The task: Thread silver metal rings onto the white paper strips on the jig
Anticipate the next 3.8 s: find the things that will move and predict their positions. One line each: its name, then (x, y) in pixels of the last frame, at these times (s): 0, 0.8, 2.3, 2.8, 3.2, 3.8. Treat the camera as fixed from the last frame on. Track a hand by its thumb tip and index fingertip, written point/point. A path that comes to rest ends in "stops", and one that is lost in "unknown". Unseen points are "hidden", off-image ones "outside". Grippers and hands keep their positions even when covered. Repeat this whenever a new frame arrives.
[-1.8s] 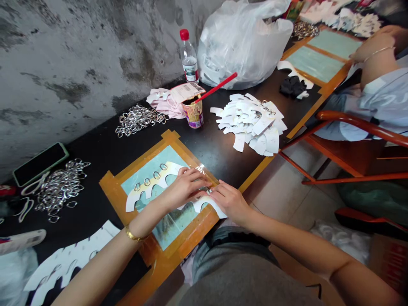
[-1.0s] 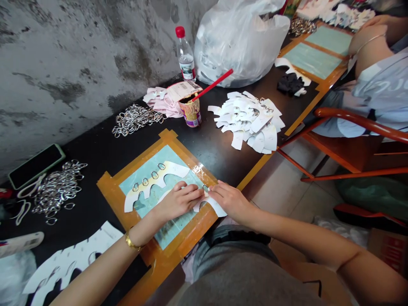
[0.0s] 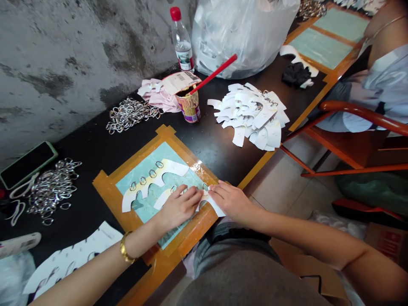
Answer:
left hand: (198, 199)/(203, 197) (200, 209)/(204, 203) (203, 202)/(209, 197) (206, 203)/(207, 200) (200, 207)/(209, 198) (193, 200)/(204, 199)

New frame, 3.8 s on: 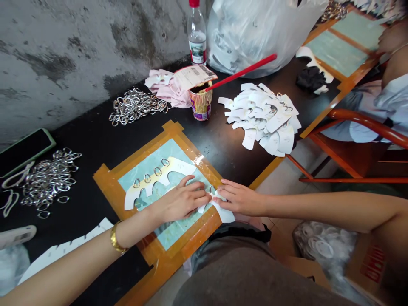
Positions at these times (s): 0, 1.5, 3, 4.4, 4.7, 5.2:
white scalloped paper strip with metal rings: (201, 197) (198, 195) (201, 199) (204, 198) (202, 196) (195, 204)
left hand: (200, 201)/(211, 202) (208, 210)/(221, 196) (193, 186)/(193, 180) (214, 204)/(208, 204) (214, 200)/(208, 198) (218, 217)/(210, 208)
right hand: (222, 203)/(216, 201) (229, 197)/(220, 201) (218, 193)/(209, 180) (226, 188)/(220, 175) (217, 193)/(211, 193) (200, 194)/(205, 197)

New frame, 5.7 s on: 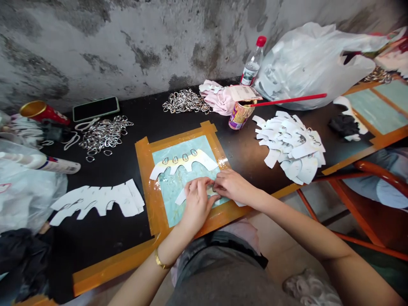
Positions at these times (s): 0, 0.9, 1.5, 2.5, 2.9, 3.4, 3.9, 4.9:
left hand: (216, 193)/(213, 182) (216, 193)/(215, 181) (213, 202)/(215, 199) (213, 189)/(216, 184) (216, 188)/(213, 190) (213, 194)/(214, 194) (217, 197)/(217, 192) (215, 192)/(210, 191)
right hand: (214, 189)/(218, 190) (217, 191)/(220, 195) (216, 192)/(216, 194) (218, 196)/(218, 201) (219, 194)/(218, 196) (221, 195)/(214, 191) (219, 196)/(217, 196) (217, 202)/(215, 201)

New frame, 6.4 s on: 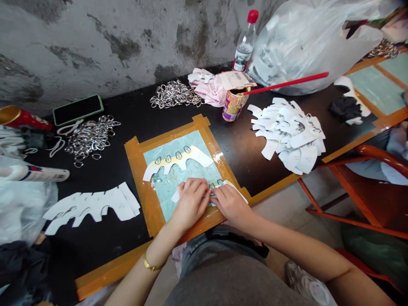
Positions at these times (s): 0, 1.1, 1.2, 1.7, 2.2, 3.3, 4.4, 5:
left hand: (209, 191)/(209, 194) (207, 194)/(214, 186) (208, 191)/(214, 184) (211, 196)/(207, 196) (212, 194)/(209, 196) (204, 194)/(204, 197) (206, 200)/(202, 200) (219, 200)/(219, 192)
right hand: (212, 198)/(213, 196) (214, 199)/(216, 199) (215, 202)/(215, 199) (219, 208)/(213, 201) (219, 208)/(214, 201) (208, 199)/(206, 195) (218, 187)/(216, 188) (219, 196)/(221, 188)

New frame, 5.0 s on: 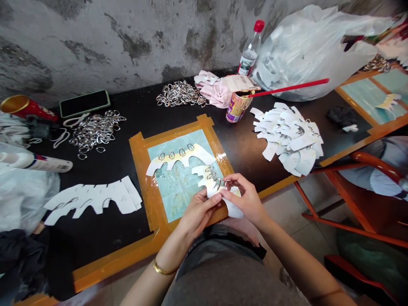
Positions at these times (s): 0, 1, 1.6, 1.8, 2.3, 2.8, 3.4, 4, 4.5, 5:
left hand: (222, 195)/(222, 188) (222, 190)/(219, 187) (218, 190)/(219, 194) (218, 189)/(221, 197) (220, 191)/(219, 201) (218, 187)/(222, 194) (217, 186)/(223, 190) (215, 194)/(216, 183) (211, 187)/(214, 182) (210, 186)/(214, 180)
right hand: (222, 192)/(224, 184) (220, 185)/(214, 186) (220, 190)/(219, 193) (221, 192)/(221, 196) (222, 198)/(223, 199) (222, 200)/(221, 203) (219, 194)/(218, 196) (214, 193)/(213, 195) (215, 191)/(215, 194) (215, 195)/(211, 196)

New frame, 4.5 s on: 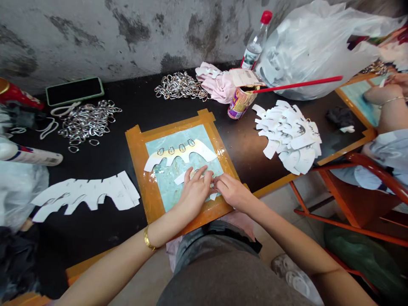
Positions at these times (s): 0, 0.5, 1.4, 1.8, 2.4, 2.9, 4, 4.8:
left hand: (212, 183)/(215, 178) (211, 183)/(215, 176) (213, 185)/(217, 174) (214, 191)/(214, 192) (210, 194)/(211, 194) (211, 191)/(209, 193) (212, 193)/(214, 193) (217, 189)/(218, 189)
right hand: (216, 187)/(216, 190) (216, 192)/(212, 192) (220, 191)/(216, 196) (217, 194)/(213, 193) (217, 186)/(214, 187) (219, 190)/(220, 192) (222, 193)/(222, 194) (224, 195)/(221, 193)

